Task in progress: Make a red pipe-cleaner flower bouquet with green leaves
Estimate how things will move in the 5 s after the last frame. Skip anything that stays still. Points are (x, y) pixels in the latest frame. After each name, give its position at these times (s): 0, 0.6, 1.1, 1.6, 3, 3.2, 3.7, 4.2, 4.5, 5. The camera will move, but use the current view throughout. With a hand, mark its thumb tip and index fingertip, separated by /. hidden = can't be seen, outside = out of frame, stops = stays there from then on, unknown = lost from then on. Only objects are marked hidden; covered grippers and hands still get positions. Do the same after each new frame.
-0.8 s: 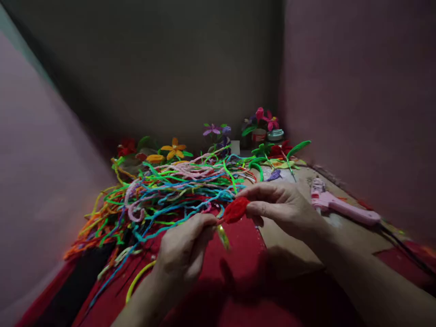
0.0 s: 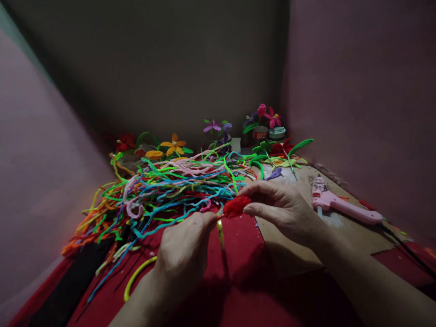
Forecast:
red pipe-cleaner flower: (236, 207) (236, 208) (236, 208) (236, 210) (228, 199) (230, 197) (231, 197) (232, 196) (234, 198) (233, 194)
left hand: (212, 226)/(220, 221) (206, 229)/(218, 219) (208, 234)/(220, 219) (209, 236)/(222, 220) (209, 222)/(217, 212) (213, 225)/(222, 214) (218, 219)/(222, 219) (224, 216)/(222, 224) (228, 219)/(227, 233) (230, 220)/(227, 234)
right hand: (244, 208)/(237, 200) (245, 207)/(240, 198) (246, 205)/(242, 197) (244, 204)/(240, 202) (227, 221)/(223, 208) (215, 229)/(212, 212) (223, 223)/(222, 221) (226, 217)/(223, 210) (227, 221)/(224, 217) (228, 214)/(224, 214)

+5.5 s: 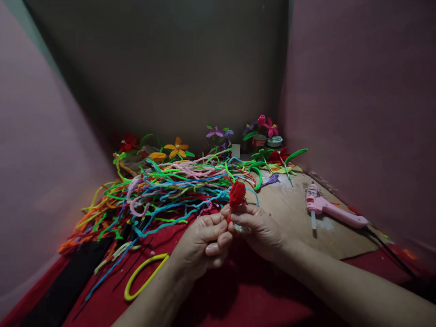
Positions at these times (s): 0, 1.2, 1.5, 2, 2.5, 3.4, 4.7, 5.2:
left hand: (230, 219)/(233, 228) (231, 222)/(234, 222) (228, 215)/(229, 229) (231, 218)/(235, 233) (231, 221)/(235, 232) (228, 218)/(239, 231) (234, 227)/(237, 239) (234, 223)/(237, 239)
right hand: (231, 217)/(225, 214) (231, 212)/(224, 211) (222, 211)/(213, 209) (228, 212)/(217, 213) (230, 211)/(229, 231) (232, 210)/(221, 220) (229, 211)/(224, 226) (230, 210)/(231, 235)

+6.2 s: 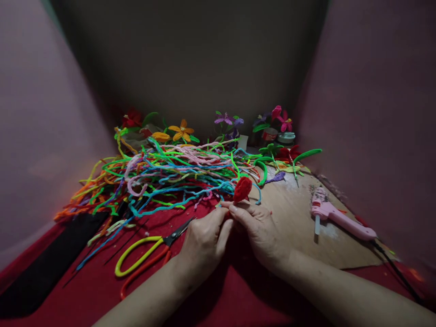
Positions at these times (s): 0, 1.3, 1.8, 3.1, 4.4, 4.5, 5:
left hand: (230, 221)/(235, 218) (229, 220)/(234, 221) (232, 212)/(231, 224) (236, 215)/(233, 231) (232, 215)/(235, 228) (235, 221)/(238, 221) (224, 221)/(228, 221)
right hand: (233, 207)/(222, 203) (231, 206)/(220, 205) (232, 208)/(220, 204) (232, 205)/(215, 206) (234, 207)/(222, 206) (233, 207)/(224, 205) (230, 209)/(225, 218)

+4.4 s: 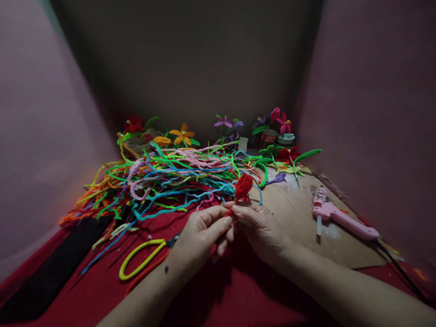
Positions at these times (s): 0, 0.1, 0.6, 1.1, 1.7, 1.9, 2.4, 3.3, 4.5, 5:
left hand: (234, 217)/(237, 229) (237, 222)/(239, 223) (226, 223)/(230, 222) (229, 210)/(233, 218) (229, 221)/(237, 220) (232, 216)/(234, 230) (237, 216)/(237, 231) (230, 213)/(234, 224) (233, 221)/(235, 223) (232, 213)/(236, 225)
right hand: (235, 209)/(224, 207) (235, 208)/(226, 207) (231, 211)/(227, 220) (231, 212)/(219, 205) (232, 211)/(227, 209) (232, 210)/(221, 208) (234, 209)/(225, 207) (233, 210)/(231, 223) (232, 210)/(228, 212) (232, 210)/(223, 208)

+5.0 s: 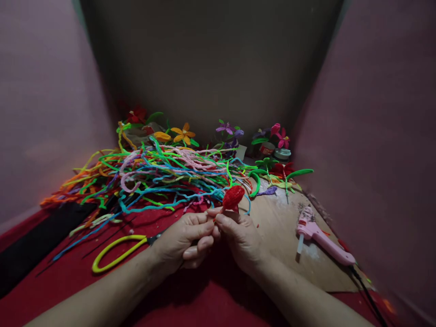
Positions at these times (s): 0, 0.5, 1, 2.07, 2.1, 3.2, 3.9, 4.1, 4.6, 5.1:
left hand: (219, 221)/(220, 233) (217, 223)/(219, 233) (218, 221)/(217, 232) (217, 229)/(222, 229) (216, 230)/(223, 229) (220, 224)/(218, 233) (221, 230)/(221, 229) (219, 223)/(224, 225) (215, 221)/(220, 215) (222, 223)/(218, 234)
right hand: (218, 217)/(210, 214) (217, 217)/(209, 214) (217, 217)/(214, 229) (219, 213)/(214, 222) (219, 213)/(213, 223) (222, 210)/(216, 215) (220, 213)/(219, 223) (218, 214)/(215, 222) (217, 217)/(212, 225) (220, 214)/(218, 222)

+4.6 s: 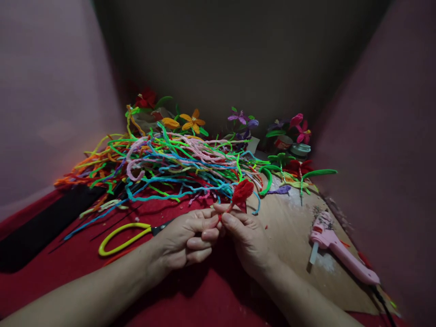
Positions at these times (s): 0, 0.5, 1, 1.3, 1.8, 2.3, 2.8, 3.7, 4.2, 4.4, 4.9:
red pipe-cleaner flower: (242, 193) (246, 195) (246, 198) (245, 196) (248, 197) (248, 200) (247, 199) (247, 199) (245, 202) (244, 195) (243, 194)
left hand: (220, 219)/(227, 213) (228, 223)/(223, 234) (226, 225)/(223, 241) (226, 232)/(235, 224) (225, 224)/(223, 226) (220, 223)/(224, 225) (221, 225)/(225, 231) (225, 223)/(221, 228) (213, 224)/(228, 217) (224, 224)/(226, 225) (229, 220)/(227, 226)
right hand: (223, 216)/(217, 224) (227, 213)/(223, 221) (230, 212)/(224, 220) (231, 212)/(225, 221) (229, 213)/(222, 211) (227, 213)/(219, 218) (227, 213)/(221, 228) (227, 217)/(224, 213) (225, 216)/(220, 216) (228, 220)/(224, 222) (229, 222)/(229, 216)

